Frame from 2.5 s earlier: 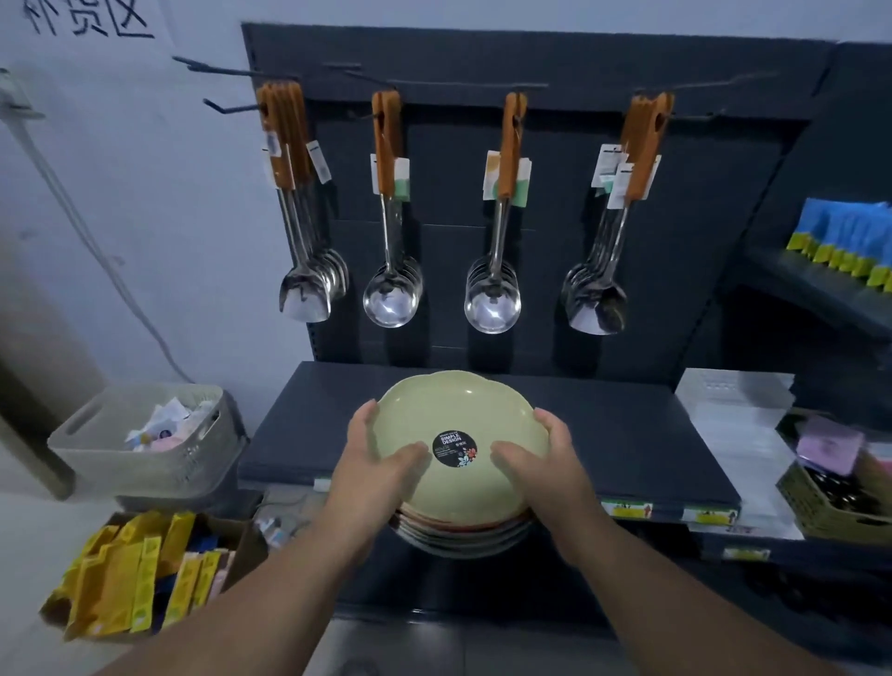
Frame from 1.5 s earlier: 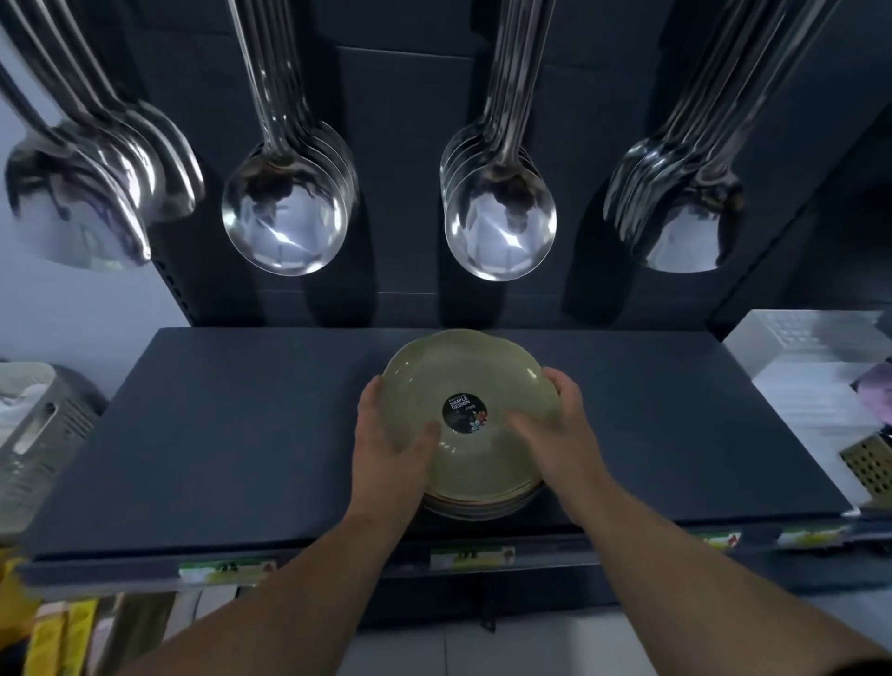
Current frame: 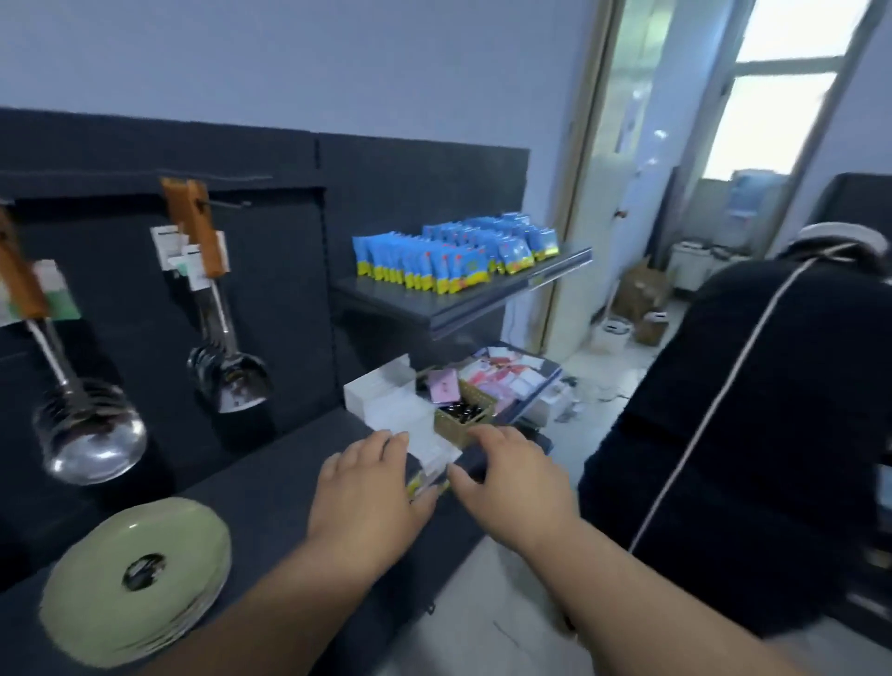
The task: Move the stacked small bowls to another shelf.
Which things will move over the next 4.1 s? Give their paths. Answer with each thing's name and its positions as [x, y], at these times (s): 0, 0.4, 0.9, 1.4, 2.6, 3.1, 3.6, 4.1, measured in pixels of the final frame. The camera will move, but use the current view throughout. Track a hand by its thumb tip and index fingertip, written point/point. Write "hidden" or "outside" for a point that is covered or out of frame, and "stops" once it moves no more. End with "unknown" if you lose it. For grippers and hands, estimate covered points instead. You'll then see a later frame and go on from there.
left hand: [441, 469]/[407, 410] outside unknown
right hand: [448, 459]/[464, 419] outside unknown

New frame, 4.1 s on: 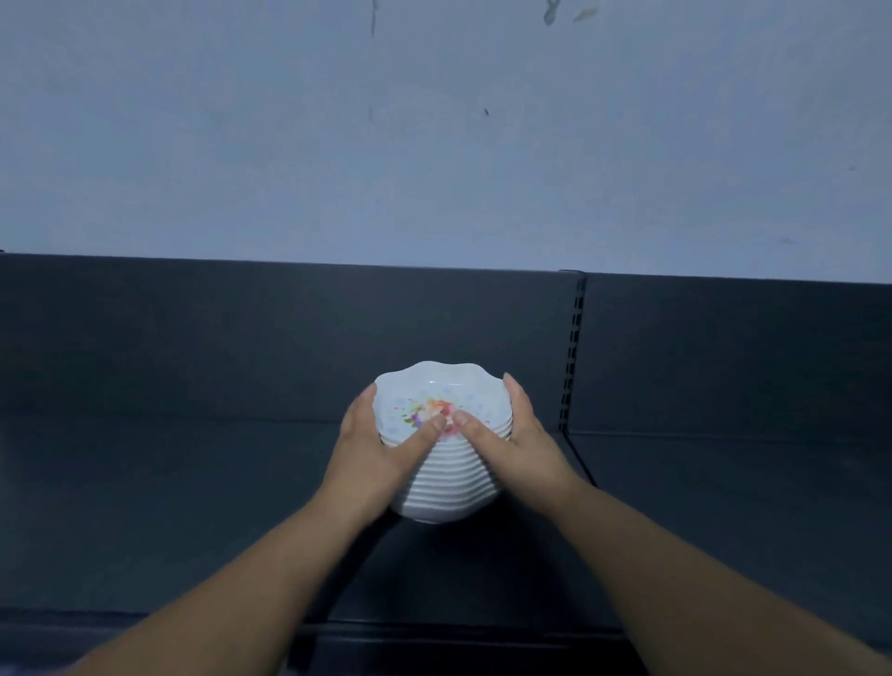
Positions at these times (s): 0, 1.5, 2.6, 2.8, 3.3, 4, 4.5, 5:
stack of small white floral bowls: [442, 436] [456, 505] hidden hidden hidden hidden hidden hidden
left hand: [449, 419]/[398, 383] [503, 506]/[344, 423] unknown
right hand: [449, 409]/[503, 368] [515, 495]/[518, 397] unknown

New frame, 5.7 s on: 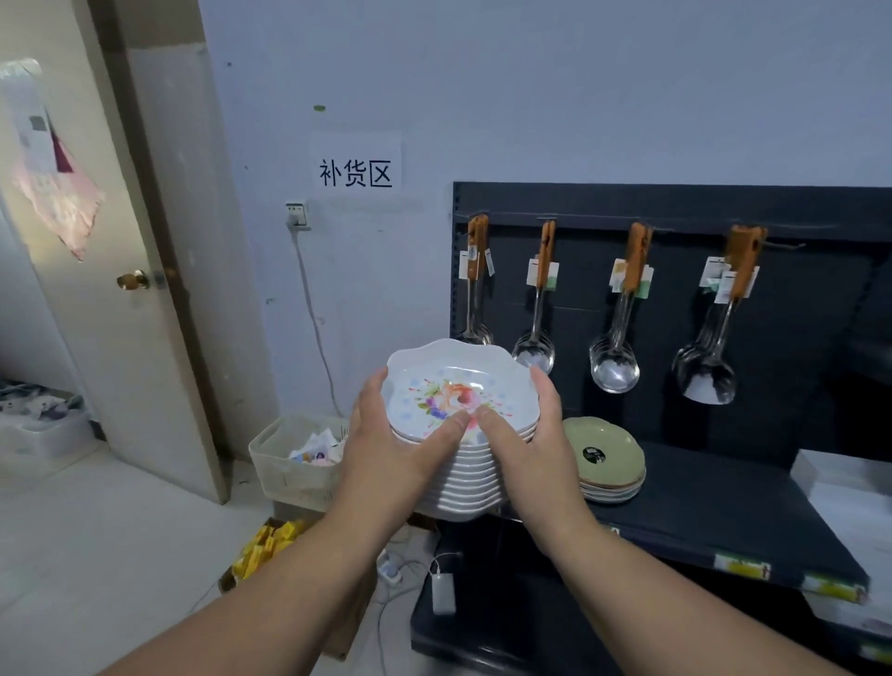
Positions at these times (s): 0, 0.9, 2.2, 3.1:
stack of small white floral bowls: [459, 422] [476, 367] [482, 426] [484, 428]
left hand: [466, 419]/[394, 360] [480, 368]/[449, 341] [481, 433]/[463, 409] [484, 438]/[462, 409]
right hand: [480, 410]/[525, 357] [501, 354]/[512, 339] [489, 427]/[519, 416] [486, 431]/[519, 419]

